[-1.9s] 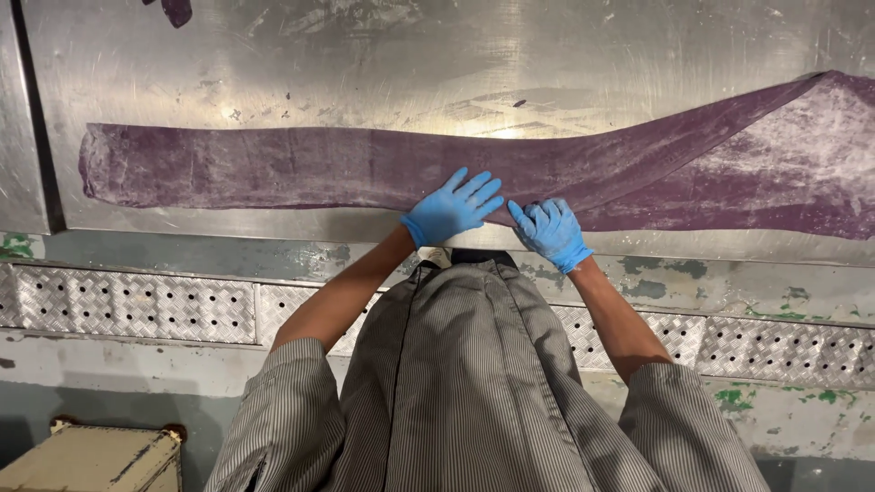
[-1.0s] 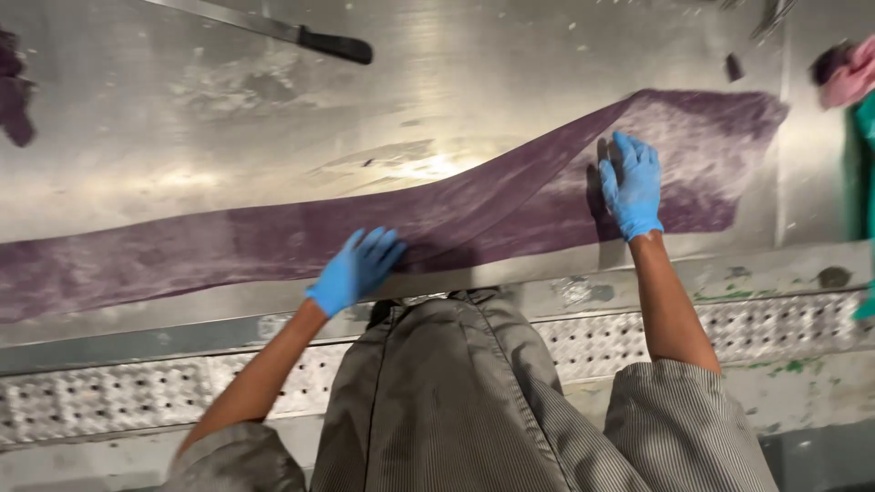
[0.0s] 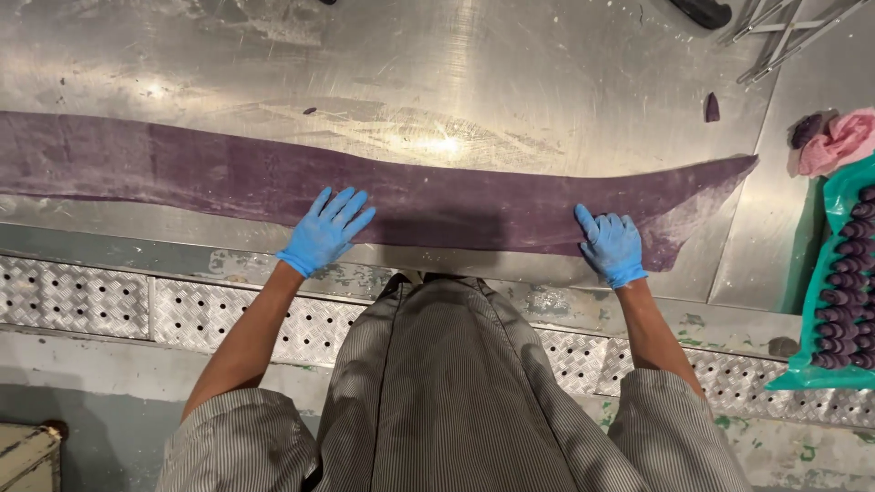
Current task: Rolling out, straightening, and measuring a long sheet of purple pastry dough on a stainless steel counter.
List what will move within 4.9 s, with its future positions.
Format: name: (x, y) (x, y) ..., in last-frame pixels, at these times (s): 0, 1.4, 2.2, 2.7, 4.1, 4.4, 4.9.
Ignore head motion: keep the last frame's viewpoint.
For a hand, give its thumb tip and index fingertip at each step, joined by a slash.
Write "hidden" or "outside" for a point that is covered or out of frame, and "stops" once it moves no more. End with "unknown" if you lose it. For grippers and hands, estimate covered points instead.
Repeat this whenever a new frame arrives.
long purple dough sheet: (301, 184) (407, 201) (411, 202) (406, 201) (374, 197) (368, 195) (381, 204)
left hand: (351, 236)/(372, 208) (602, 224)/(623, 202) (585, 239)/(618, 223) (572, 247)/(610, 230) (598, 262)/(626, 224) (596, 272)/(618, 232) (626, 271)/(647, 227)
right hand: (584, 242)/(577, 206) (706, 189)/(708, 155) (695, 259)/(702, 233) (684, 275)/(685, 250) (682, 222)/(678, 221) (689, 229)/(688, 224) (708, 229)/(700, 225)

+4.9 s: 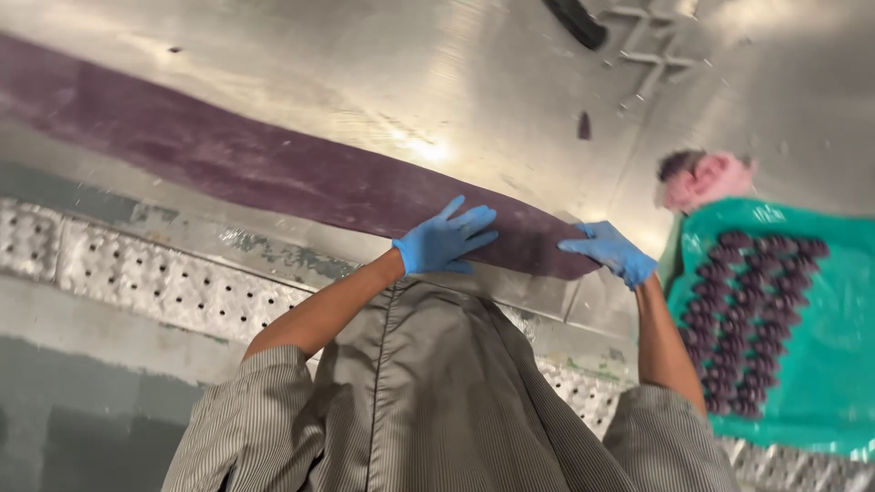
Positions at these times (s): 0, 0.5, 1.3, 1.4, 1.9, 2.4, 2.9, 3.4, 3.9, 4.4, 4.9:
long purple dough sheet: (239, 161) (267, 167) (220, 157) (207, 160) (119, 122) (143, 120) (163, 132) (193, 145) stops
left hand: (473, 274)/(498, 232) (536, 265)/(563, 224) (367, 241)/(363, 189) (315, 240)/(307, 184) (249, 187)/(257, 160) (189, 181)/(192, 146) (163, 180)/(165, 148) (191, 168)/(186, 157) (183, 258)/(151, 247) (154, 226)/(159, 223) outside
right hand: (563, 248)/(562, 244) (579, 245)/(581, 245) (462, 235)/(481, 205) (395, 243)/(404, 203) (262, 213)/(265, 167) (203, 203)/(206, 157) (175, 186)/(178, 155) (251, 116)/(257, 107) outside outside (31, 76)/(27, 55)

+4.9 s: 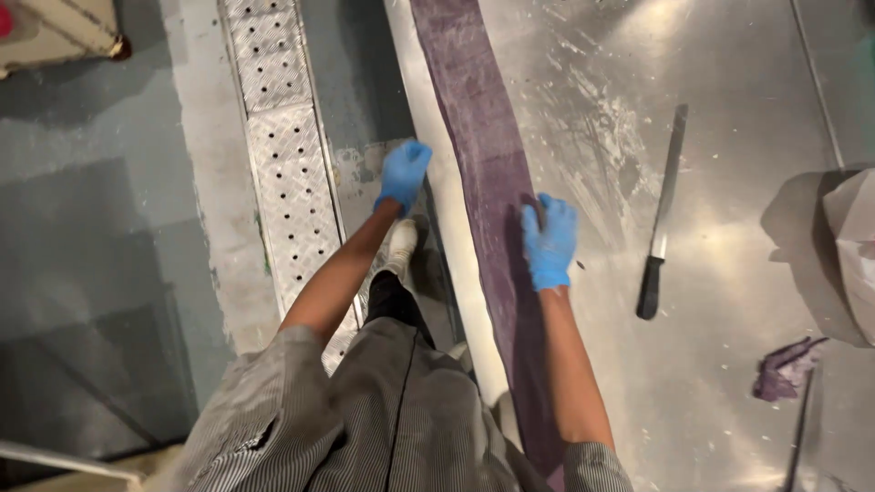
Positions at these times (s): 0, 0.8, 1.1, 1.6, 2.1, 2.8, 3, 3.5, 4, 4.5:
long purple dough sheet: (520, 301) (517, 219) (519, 226) (516, 222) (516, 228) (514, 229) (516, 231) (521, 234) (518, 242) (512, 259)
left hand: (429, 150)/(427, 153) (440, 61)/(426, 57) (435, 56)/(431, 60) (434, 49)/(426, 43) (438, 54)/(430, 38) (433, 49)/(422, 36) (431, 42)/(419, 30) (426, 3)/outside outside outside
right hand: (527, 208)/(541, 200) (449, 125)/(462, 113) (449, 124)/(459, 120) (441, 112)/(455, 98) (447, 110)/(459, 96) (444, 103)/(450, 85) (441, 102)/(449, 88) (440, 95)/(449, 86) (442, 93)/(450, 84) (467, 106)/(478, 98)

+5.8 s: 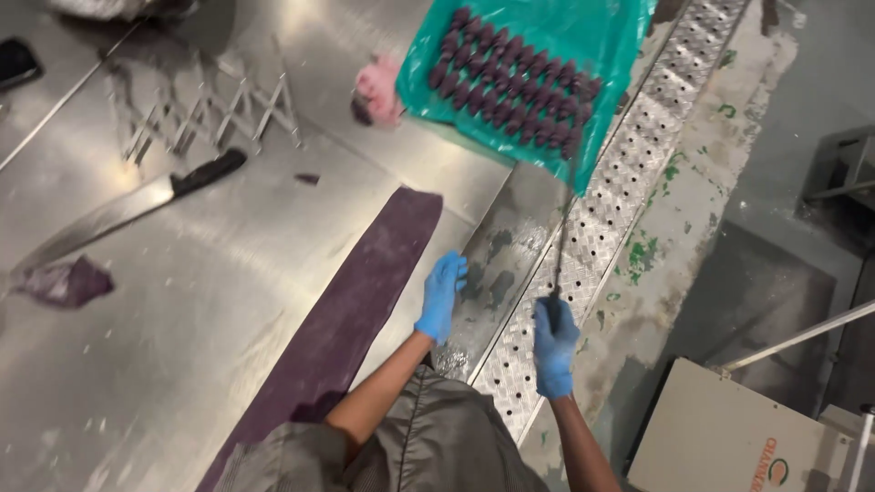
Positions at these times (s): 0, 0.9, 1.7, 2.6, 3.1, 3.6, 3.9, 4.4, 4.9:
long purple dough sheet: (314, 362) (314, 362) (335, 359) (336, 360) (341, 349) (341, 352) (341, 351) (344, 350) (348, 345)
long narrow knife with black handle: (562, 246) (605, 1) (415, 108) (445, 170) (427, 180) (427, 184) (422, 190) (419, 188) (411, 203)
green-lined tray of purple croissants: (530, 61) outside (502, 32) stops
left hand: (451, 265)/(452, 249) (482, 98)/(485, 102) (426, 252)/(399, 256) (369, 273)/(369, 275) (378, 258)/(376, 260) (374, 265)/(372, 267) (379, 262)/(378, 264) (380, 263)/(379, 265) (401, 255)/(398, 258)
right hand: (533, 306)/(534, 304) (594, 120)/(593, 117) (479, 103)/(458, 85) (475, 127)/(455, 136) (454, 143)/(434, 152) (454, 145)/(432, 153) (449, 151)/(428, 159) (446, 149)/(425, 157) (437, 165)/(417, 174)

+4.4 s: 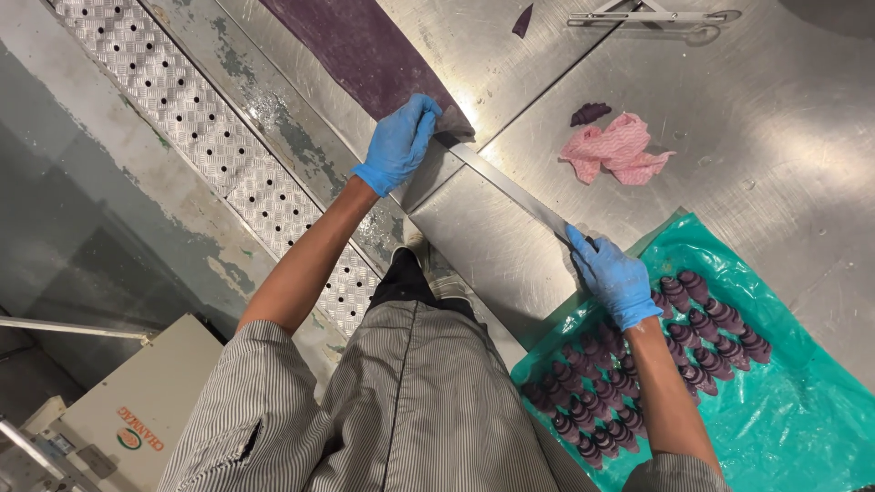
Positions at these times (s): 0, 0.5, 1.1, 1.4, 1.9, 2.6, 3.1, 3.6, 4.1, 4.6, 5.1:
long purple dough sheet: (355, 48) (364, 56) outside outside (335, 13) (341, 24) (344, 15) (342, 12) (342, 13) (338, 16) (338, 22)
long narrow knife with black handle: (528, 204) (512, 188) (492, 159) (520, 170) (551, 171) (583, 142) (577, 154) (585, 145) (582, 149) (537, 175) (486, 133)
crumpled pink cloth: (614, 150) (614, 150) (614, 150) (612, 175) (610, 163) (641, 104) stops
left hand: (433, 115)/(433, 113) (441, 151)/(439, 146) (474, 128)/(469, 90) (481, 139)/(484, 100) (482, 148)/(489, 107) (494, 149)/(500, 116) (492, 145)/(498, 134) (488, 147)/(493, 138) (486, 150)/(493, 140) (463, 125)/(441, 80) (468, 127)/(450, 81)
right hand: (569, 256)/(567, 226) (552, 239)/(549, 208) (537, 199)/(526, 170) (568, 200)/(556, 178) (601, 195)/(595, 177) (642, 161)/(619, 136) (626, 176)/(613, 151) (633, 164)/(618, 138) (633, 169)/(616, 142) (575, 207)/(568, 185) (515, 160)/(511, 137)

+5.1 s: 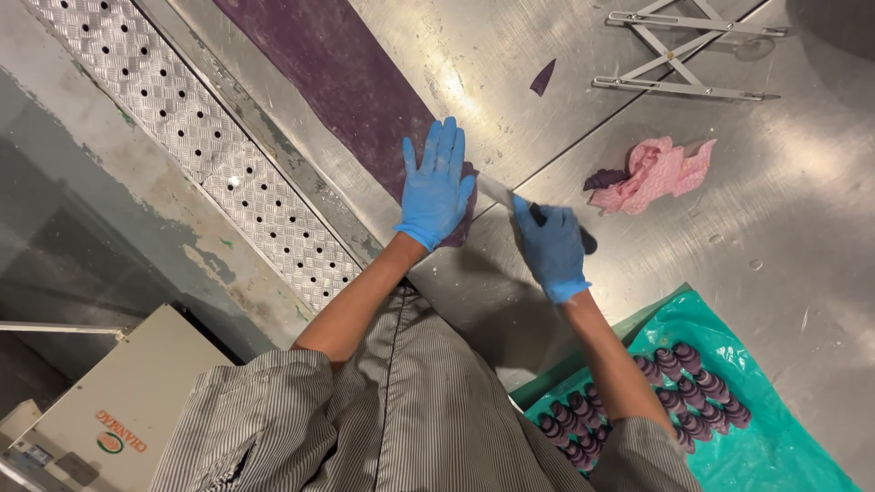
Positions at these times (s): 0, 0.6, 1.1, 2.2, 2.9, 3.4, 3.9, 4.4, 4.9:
long purple dough sheet: (335, 75) (328, 67) (323, 59) (317, 58) (306, 43) (316, 47) (321, 58) (331, 64) (321, 55)
long narrow knife with black handle: (492, 189) (490, 190) (506, 190) (505, 155) (537, 167) (498, 161) (529, 169) (526, 153) (513, 147)
crumpled pink cloth: (655, 174) (655, 174) (655, 174) (663, 164) (675, 158) stops
right hand: (521, 220)/(519, 198) (522, 221)/(518, 201) (524, 219)/(523, 204) (542, 178)/(552, 153) (580, 191)/(581, 163) (531, 182)/(536, 159) (577, 199)/(580, 173) (581, 177)/(583, 150) (569, 173)/(573, 146)

